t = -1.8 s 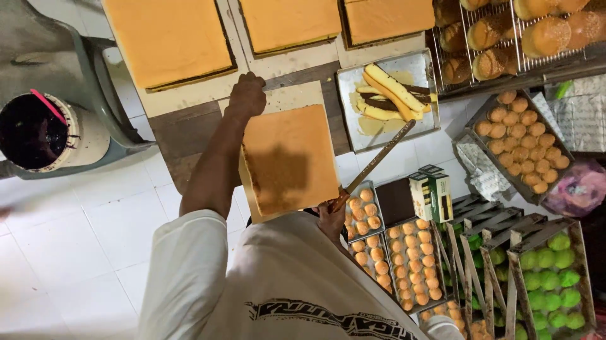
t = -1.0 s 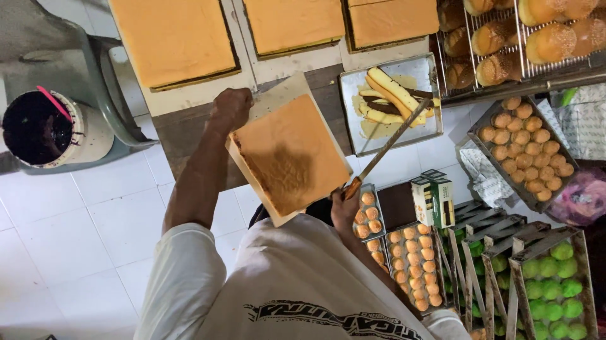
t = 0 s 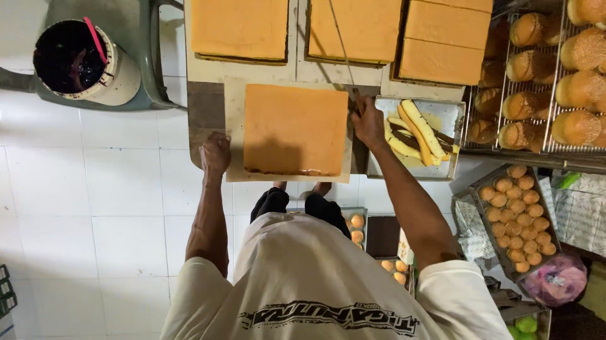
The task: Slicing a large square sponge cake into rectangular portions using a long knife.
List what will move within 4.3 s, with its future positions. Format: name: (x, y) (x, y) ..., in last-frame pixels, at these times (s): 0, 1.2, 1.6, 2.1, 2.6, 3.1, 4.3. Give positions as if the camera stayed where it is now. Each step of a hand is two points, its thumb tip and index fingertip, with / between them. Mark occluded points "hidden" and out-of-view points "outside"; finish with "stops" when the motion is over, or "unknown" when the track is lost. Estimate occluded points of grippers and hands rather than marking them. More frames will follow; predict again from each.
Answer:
long knife with wooden handle: (345, 55) (359, 136) (371, 120) (363, 142) (348, 138) (338, 139) (338, 141)
left hand: (227, 137)/(225, 138) (215, 132)/(212, 132) (229, 143)/(218, 137) (210, 126)/(207, 124) (336, 116)/(321, 88) (346, 122)/(330, 92) (347, 121)/(331, 91)
right hand: (353, 114)/(361, 105) (342, 176)/(348, 180) (350, 168)/(356, 169) (349, 194)/(350, 194) (344, 200)/(355, 181) (338, 197)/(349, 179) (337, 197)/(348, 177)

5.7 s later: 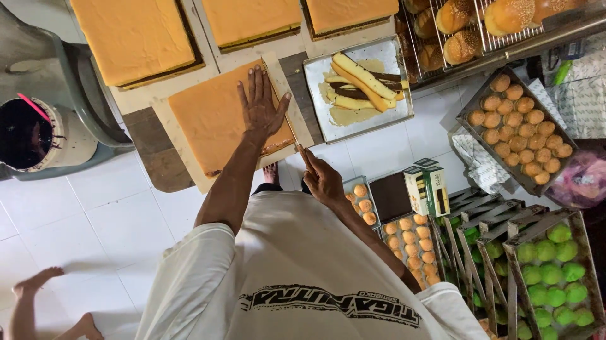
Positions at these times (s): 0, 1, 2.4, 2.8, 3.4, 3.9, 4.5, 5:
left hand: (288, 94)/(263, 72) (279, 132)/(262, 88) (298, 149)/(272, 101) (300, 147)/(272, 100) stops
right hand: (307, 173)/(308, 148) (306, 171)/(309, 145) (310, 157)/(307, 129) (305, 153)/(304, 127) (313, 161)/(313, 136) (310, 164)/(312, 140) (309, 164)/(311, 139) (306, 158)/(307, 132)

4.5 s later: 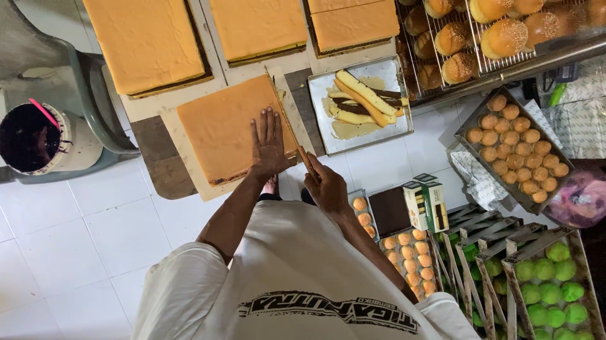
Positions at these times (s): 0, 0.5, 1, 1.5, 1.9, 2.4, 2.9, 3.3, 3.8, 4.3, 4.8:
long knife with wooden handle: (290, 125) (286, 117) (287, 120) (291, 127) (291, 127) (291, 131) (291, 136) (294, 139) (292, 138) (292, 137) (292, 133)
right hand: (307, 176)/(310, 152) (305, 170)/(306, 145) (303, 164)/(302, 138) (306, 172)/(304, 144) (306, 173)/(303, 143) (306, 176)/(304, 150) (309, 184)/(305, 156) (312, 189)/(308, 162) (311, 191)/(311, 166) (310, 185)/(310, 161) (310, 180)/(308, 158)

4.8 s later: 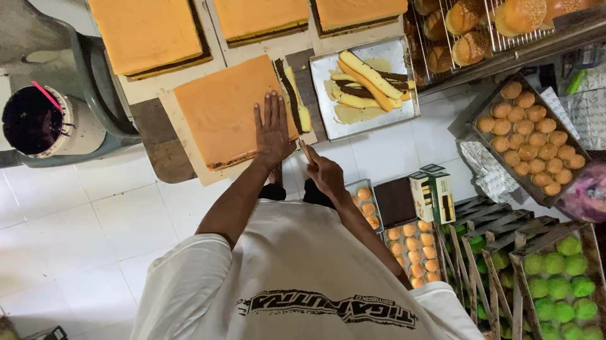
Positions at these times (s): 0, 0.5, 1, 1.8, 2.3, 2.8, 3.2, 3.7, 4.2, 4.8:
long knife with wooden handle: (294, 121) (295, 125) (299, 124) (297, 115) (299, 113) (302, 119) (301, 123) (302, 121) (318, 113) (256, 67)
yellow and brown cake edge strip: (294, 97) (297, 100) (301, 98) (301, 98) (301, 98) (301, 98) (301, 98) (307, 99) stops
left hand: (299, 144)/(279, 98) (299, 146)/(279, 98) (298, 146)/(278, 98) (302, 147)/(280, 100) (303, 144)/(281, 98) (305, 144)/(282, 98) (307, 145)/(282, 99) (307, 146)/(281, 100) (309, 156)/(285, 109) (288, 140)/(291, 134)
right hand: (311, 170)/(309, 147) (311, 172)/(312, 151) (317, 172)/(320, 150) (312, 161)/(313, 138) (315, 163)/(313, 137) (319, 163)/(317, 142) (318, 165)/(319, 146) (315, 164)/(317, 145) (324, 171)/(328, 149) (312, 134)/(306, 129)

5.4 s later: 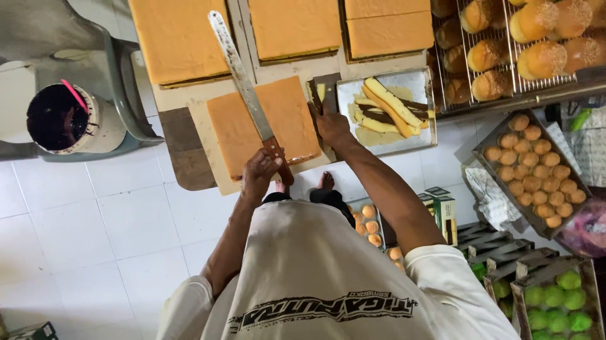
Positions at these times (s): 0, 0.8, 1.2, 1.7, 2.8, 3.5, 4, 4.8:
long knife with wooden handle: (249, 97) (254, 99) (259, 96) (258, 98) (279, 97) (356, 96) (382, 109) (393, 118)
yellow and brown cake edge strip: (319, 104) (324, 110) (390, 117) (397, 116) (388, 120) (391, 127) stops
left hand: (280, 160)/(279, 152) (280, 159)/(279, 154) (283, 156)/(284, 150) (281, 157)/(282, 148) (292, 159)/(292, 153) (341, 161)/(340, 150) (311, 120)/(285, 92) (339, 155)/(341, 130)
right hand: (323, 123)/(310, 102) (328, 111)/(326, 103) (392, 116)/(395, 100) (336, 107)/(336, 89) (390, 122)/(396, 112) (341, 172)/(338, 156) (363, 178)/(365, 162) (380, 172)/(379, 169)

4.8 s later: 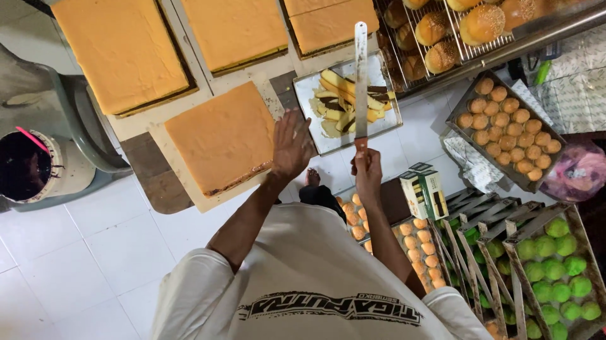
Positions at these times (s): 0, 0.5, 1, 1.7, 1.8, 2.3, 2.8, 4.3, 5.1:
long knife with wooden handle: (361, 102) (338, 130) (346, 167) (358, 188) (360, 188) (340, 124) (346, 136) (379, 176) (368, 135)
left hand: (314, 147)/(311, 123) (320, 140)/(308, 137) (319, 139)/(311, 143) (321, 141)/(313, 133) (319, 133)/(312, 134) (315, 135)/(309, 135) (316, 134)/(310, 134) (319, 134)/(312, 138) (333, 170)/(332, 161)
right hand: (358, 157)/(357, 154) (350, 163)/(347, 171) (355, 191)/(353, 199) (370, 216)/(367, 224) (372, 216)/(370, 222) (354, 163)/(364, 154) (358, 172)/(365, 167) (385, 213)/(388, 210) (373, 179)/(381, 173)

